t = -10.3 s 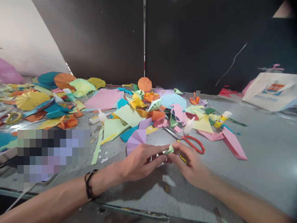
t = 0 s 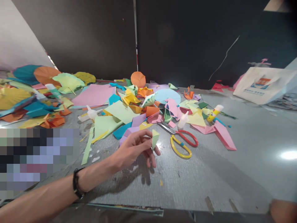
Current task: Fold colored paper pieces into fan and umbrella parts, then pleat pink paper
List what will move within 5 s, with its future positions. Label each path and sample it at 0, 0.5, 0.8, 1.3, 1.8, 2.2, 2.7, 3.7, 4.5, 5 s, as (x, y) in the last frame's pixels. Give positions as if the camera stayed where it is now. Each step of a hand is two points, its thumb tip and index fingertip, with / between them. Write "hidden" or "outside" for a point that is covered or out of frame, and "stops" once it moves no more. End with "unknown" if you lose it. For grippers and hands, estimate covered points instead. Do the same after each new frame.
light green creased paper circle: (155, 139) (155, 138) (156, 139) (159, 142) (162, 145) (161, 146) (157, 136) (157, 138) (161, 140) (158, 138)
left hand: (159, 140)/(155, 144) (159, 140)/(155, 144) (158, 139)/(153, 146) (161, 144)/(155, 148) (164, 157)/(160, 152) (163, 156)/(160, 152) (157, 137)/(155, 142) (158, 139)/(151, 143) (161, 147)/(159, 144) (161, 150)/(156, 146)

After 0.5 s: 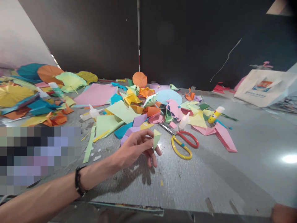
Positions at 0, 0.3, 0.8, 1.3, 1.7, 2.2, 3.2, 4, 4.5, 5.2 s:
light green creased paper circle: (156, 138) (156, 139) (160, 142) (163, 146) (162, 146) (158, 137) (158, 139) (161, 140) (159, 138) (163, 142)
left hand: (159, 140)/(155, 144) (159, 139)/(154, 147) (162, 145)/(156, 149) (165, 157)/(161, 152) (164, 156)/(161, 153) (158, 138)/(155, 142) (159, 140)/(152, 144) (162, 147)/(160, 144) (162, 150)/(157, 146) (158, 149)/(157, 151)

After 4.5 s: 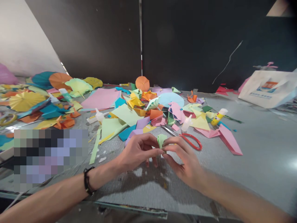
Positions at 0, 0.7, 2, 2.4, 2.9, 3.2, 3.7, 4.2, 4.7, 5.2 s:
light green creased paper circle: (162, 141) (166, 144) (163, 139) (161, 145) (162, 147) (164, 144) (165, 140) (165, 142) (164, 148) (164, 152)
left hand: (165, 152)/(160, 148) (161, 151)/(160, 153) (157, 135)/(149, 134) (166, 149)/(163, 152) (163, 148)/(156, 149) (164, 151)/(159, 150) (164, 152)/(161, 151) (166, 155)/(160, 153) (164, 154)/(161, 153) (164, 151)/(159, 156)
right hand: (167, 154)/(164, 154) (168, 145)/(171, 148) (168, 140)/(167, 145) (168, 150)/(166, 146) (165, 148)/(162, 150) (167, 144)/(164, 146) (165, 148)/(168, 153) (159, 158)/(168, 159) (165, 159)/(168, 153) (166, 150)/(170, 155)

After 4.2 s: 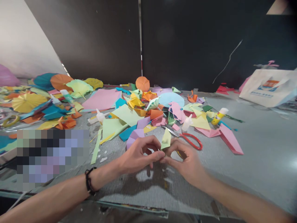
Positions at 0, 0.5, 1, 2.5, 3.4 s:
light green creased paper circle: (166, 141) (165, 147) (164, 152) (164, 144) (162, 139)
left hand: (166, 154)/(161, 153) (164, 153)/(162, 153) (165, 150)/(160, 155) (160, 144)/(156, 144) (152, 133)/(153, 134)
right hand: (160, 158)/(168, 158) (165, 158)/(168, 152) (166, 149)/(170, 154) (166, 143)/(169, 143) (174, 133)/(175, 131)

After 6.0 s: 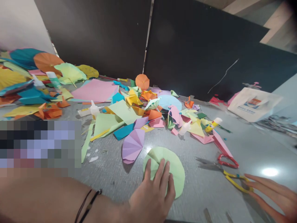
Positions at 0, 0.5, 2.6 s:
left hand: (174, 210)/(173, 177) (174, 196)/(175, 176) (171, 198)/(179, 182)

